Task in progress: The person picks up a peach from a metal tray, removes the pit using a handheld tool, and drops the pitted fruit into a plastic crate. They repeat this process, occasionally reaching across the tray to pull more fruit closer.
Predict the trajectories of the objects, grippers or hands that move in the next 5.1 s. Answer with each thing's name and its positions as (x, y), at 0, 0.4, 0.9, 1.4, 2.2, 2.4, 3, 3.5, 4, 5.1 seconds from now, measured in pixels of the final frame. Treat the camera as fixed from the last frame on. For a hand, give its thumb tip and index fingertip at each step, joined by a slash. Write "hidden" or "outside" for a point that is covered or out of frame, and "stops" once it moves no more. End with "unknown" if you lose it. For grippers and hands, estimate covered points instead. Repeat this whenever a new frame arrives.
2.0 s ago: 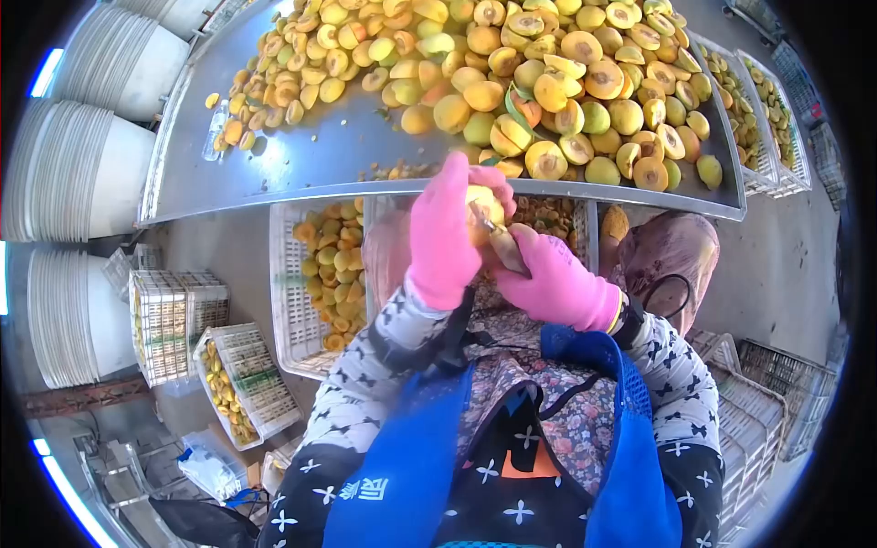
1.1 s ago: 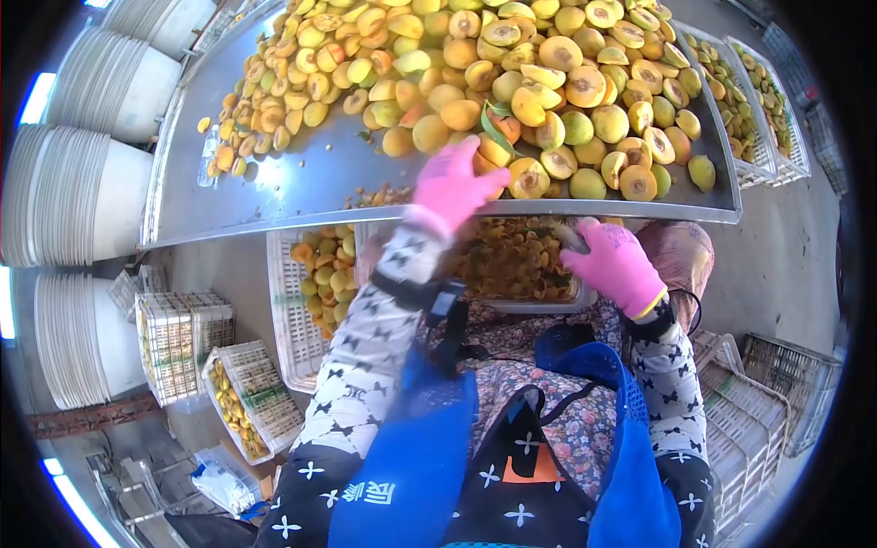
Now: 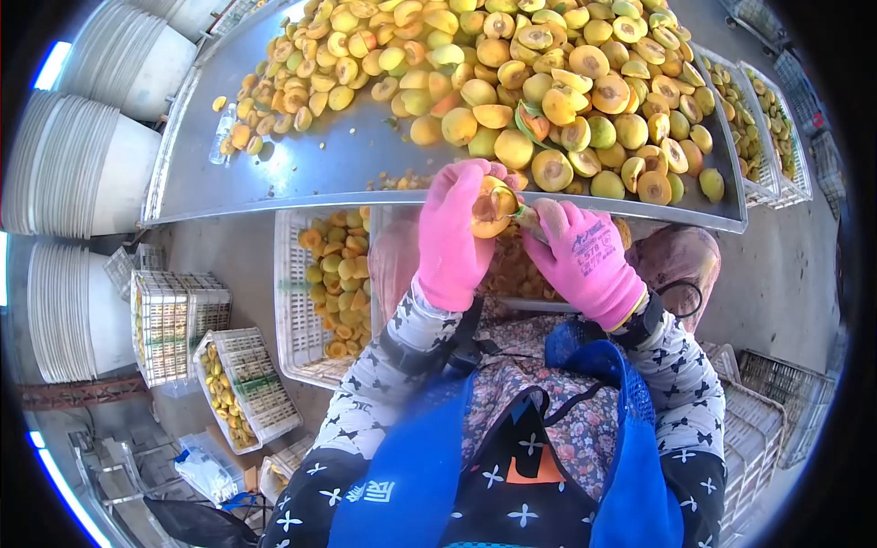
metal pitting tool: (526, 218) (524, 232) (518, 240) (516, 241) (509, 261) (506, 263) (514, 268) (554, 279) (600, 230) (520, 247)
yellow peach half: (491, 207) (496, 223) (499, 221) (498, 218) (505, 226) (501, 227) (506, 226) hidden hidden hidden
yellow peach half: (551, 170) (551, 170) (551, 170) (551, 170) (551, 170) (551, 170) (551, 170) (551, 170) (553, 169) (489, 233)
left hand: (469, 176)/(481, 167) (494, 195)/(492, 182) (494, 194)/(484, 177) (499, 195)/(487, 179) (480, 176)/(517, 201) (464, 176)/(507, 200) (480, 175)/(517, 203) (449, 175)/(442, 148) (559, 178)/(548, 146) (479, 215)/(499, 198)
right hand: (531, 237)/(544, 219) (532, 257)/(540, 234) (518, 262)/(528, 241) (513, 264)/(527, 248) (502, 288)/(511, 257) (502, 292)/(511, 269) (504, 305)/(506, 307) (559, 300)/(572, 286) (604, 252)/(614, 231) (524, 268)/(532, 236)

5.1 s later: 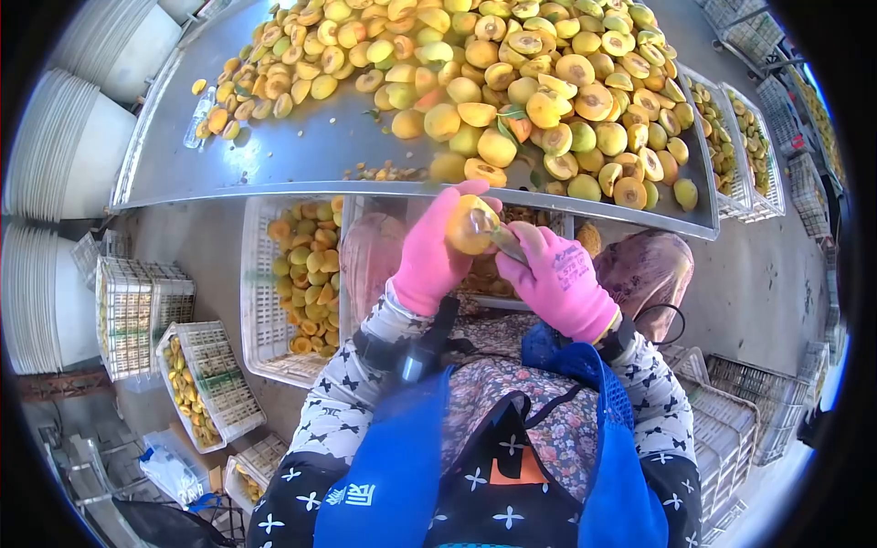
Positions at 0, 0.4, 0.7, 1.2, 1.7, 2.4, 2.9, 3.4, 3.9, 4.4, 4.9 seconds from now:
metal pitting tool: (503, 240) (503, 256) (493, 272) (512, 267) (514, 299) (558, 242) (567, 206) (528, 219) (512, 253) (514, 248) (498, 270)
yellow peach half: (473, 225) (483, 231) (484, 238) (498, 229) (333, 241) hidden hidden hidden hidden hidden hidden
orange-yellow peach half: (485, 173) (485, 173) (485, 173) (485, 173) (485, 173) (509, 159) (501, 158) (494, 195) (513, 198) (498, 209) (492, 220)
left hand: (465, 206)/(484, 191) (479, 204)/(491, 203) (464, 187)/(497, 209) (492, 175)/(519, 205) (353, 224)/(354, 207) (515, 175)/(507, 155) (496, 167)/(503, 138) (475, 155)/(508, 159) (505, 152)/(537, 173) (469, 157)/(509, 176) (463, 165)/(509, 187)
right hand: (506, 261)/(515, 229) (504, 278)/(515, 260) (492, 291)/(502, 272) (505, 301)/(502, 299) (525, 317)/(529, 295) (562, 269)/(570, 252) (553, 242)/(557, 207) (518, 242)/(530, 207) (495, 284)/(500, 274) (500, 277)/(506, 280) (489, 301)/(486, 308)

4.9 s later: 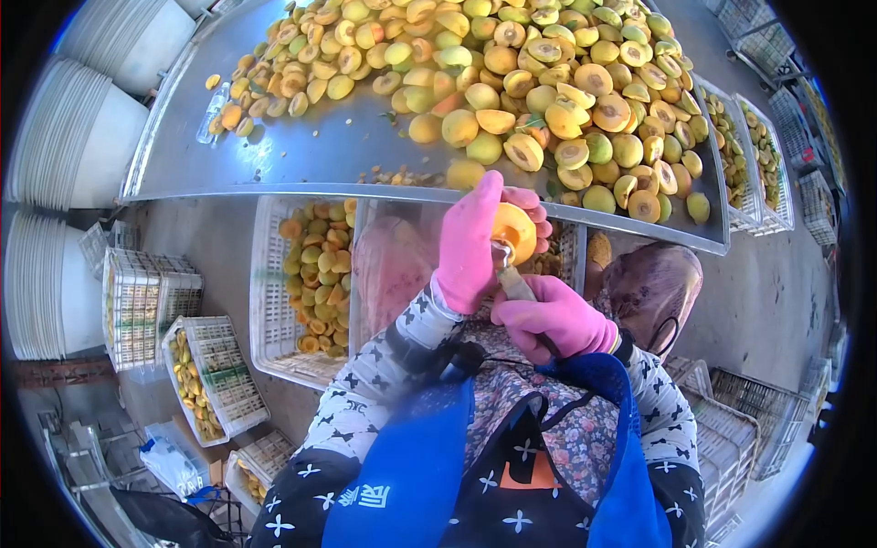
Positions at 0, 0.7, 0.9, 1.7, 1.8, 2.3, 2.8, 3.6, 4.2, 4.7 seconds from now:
metal pitting tool: (514, 282) (544, 267) (553, 266) (565, 170) (583, 186) (541, 238) (529, 253) (530, 250) (523, 261) (509, 269)
large yellow peach half: (459, 127) (459, 127) (461, 125) (516, 202) (513, 192) (517, 228) (514, 223) (517, 224) (513, 220) (514, 228)
left hand: (485, 176)/(528, 199) (354, 164)/(350, 151) (467, 141)/(460, 104) (494, 180)/(522, 155) (480, 173)/(517, 150) (526, 209)/(536, 187) (506, 181)/(529, 184) (509, 184)/(533, 203) (497, 187)/(520, 191) (496, 187)/(521, 195)
right hand: (504, 312)/(501, 319) (545, 295)/(549, 272) (551, 288)/(557, 263) (542, 206)/(563, 170) (560, 215)/(582, 178) (548, 262)/(560, 238) (512, 289)/(529, 266) (525, 286)/(538, 262) (514, 283)/(532, 264) (499, 300)/(502, 288)

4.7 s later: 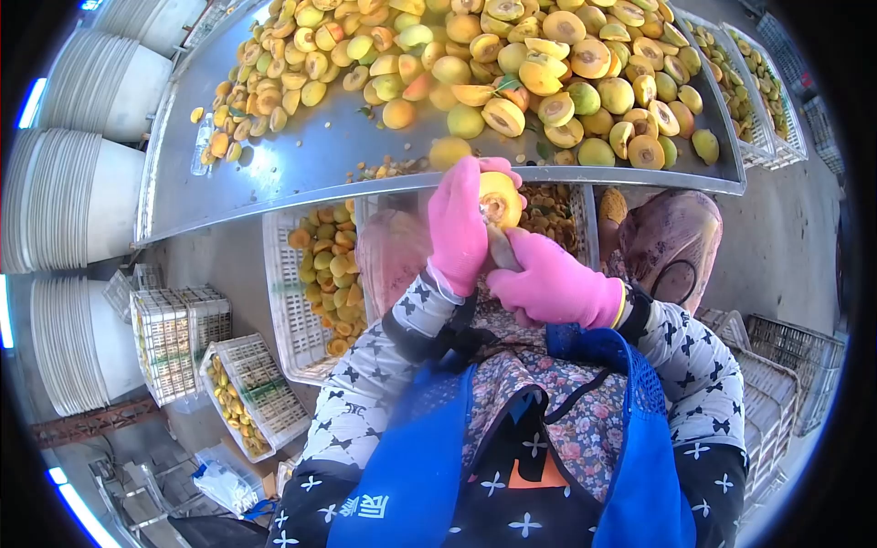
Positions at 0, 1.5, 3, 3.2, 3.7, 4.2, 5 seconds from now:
metal pitting tool: (500, 247) (532, 260) (519, 248) (511, 246) (534, 274) (563, 236) (578, 183)
large yellow peach half: (499, 201) (409, 225) hidden hidden hidden hidden hidden
greenish-yellow peach half: (449, 155) (449, 155) (492, 207) (493, 208) (517, 222) hidden hidden
yellow peach half: (503, 116) (503, 116) (503, 116) (503, 116) (503, 116) (503, 116) (481, 135)
left hand: (465, 162)/(497, 165) (410, 191)/(424, 190) (489, 179)/(483, 143) (456, 155)/(493, 140) (504, 156)/(542, 163) (341, 224)/(327, 206) (487, 142)/(476, 104)
right hand: (493, 281)/(497, 268) (542, 293)/(544, 286) (515, 271)/(524, 251) (502, 281)/(510, 257) (524, 309)/(515, 302) (565, 260)/(573, 246) (559, 217)/(564, 201)

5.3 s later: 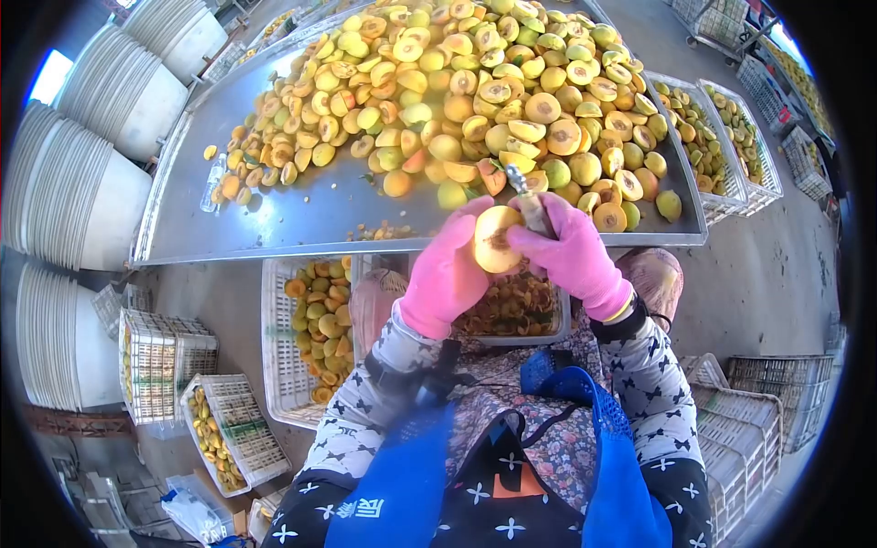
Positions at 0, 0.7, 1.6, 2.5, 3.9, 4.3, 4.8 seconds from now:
metal pitting tool: (529, 205) (515, 271) (508, 305) (514, 305) (508, 272) (503, 281) (493, 288)
yellow peach half: (497, 238) (482, 258) (496, 268) (405, 257) hidden hidden hidden
yellow peach half: (459, 171) (459, 171) (459, 171) (459, 171) (482, 262) (480, 260) (478, 256)
left hand: (488, 248)/(501, 211) (480, 236)/(490, 221) (480, 218)/(513, 241) (404, 240)/(409, 230) (463, 230)/(493, 231) (477, 245)/(493, 240) (455, 221)/(482, 225)
right hand: (517, 236)/(524, 218) (513, 291)/(523, 277) (498, 337)/(502, 339) (517, 326)/(524, 311) (505, 290)/(518, 272) (506, 301)/(518, 286) (484, 311)/(494, 300)

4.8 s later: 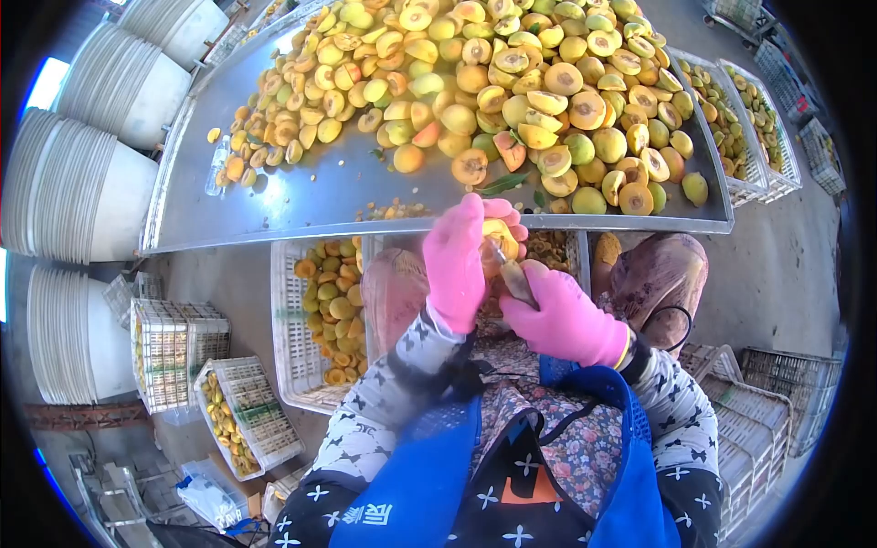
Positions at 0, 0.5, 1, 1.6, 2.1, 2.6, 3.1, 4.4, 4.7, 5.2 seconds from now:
metal pitting tool: (514, 277) (514, 281) (499, 283) (515, 297) (538, 290) (558, 273) (530, 246) (517, 277) (533, 301) (557, 258)
yellow peach half: (499, 241) (506, 244) (495, 248) (505, 260) (359, 264) hidden hidden hidden hidden hidden
orange peach half: (469, 166) (469, 166) (469, 166) (469, 166) (469, 166) (478, 161) (497, 213) (515, 240) (515, 254) hidden
left hand: (473, 203)/(503, 207) (479, 202)/(510, 216) (466, 202)/(499, 220) (494, 204)/(524, 244) (352, 233)/(356, 242) (489, 174)/(466, 165) (475, 183)/(504, 171) (479, 187)/(520, 207) (497, 191)/(536, 225) (345, 202)/(343, 194)
right hand: (504, 302)/(515, 289) (504, 310)/(518, 287) (491, 309)/(500, 293) (510, 331)/(502, 332) (543, 312)/(559, 299) (554, 292)/(564, 274) (525, 270)/(537, 234) (516, 306)/(523, 281) (525, 337)/(521, 334) (559, 274)/(568, 256)

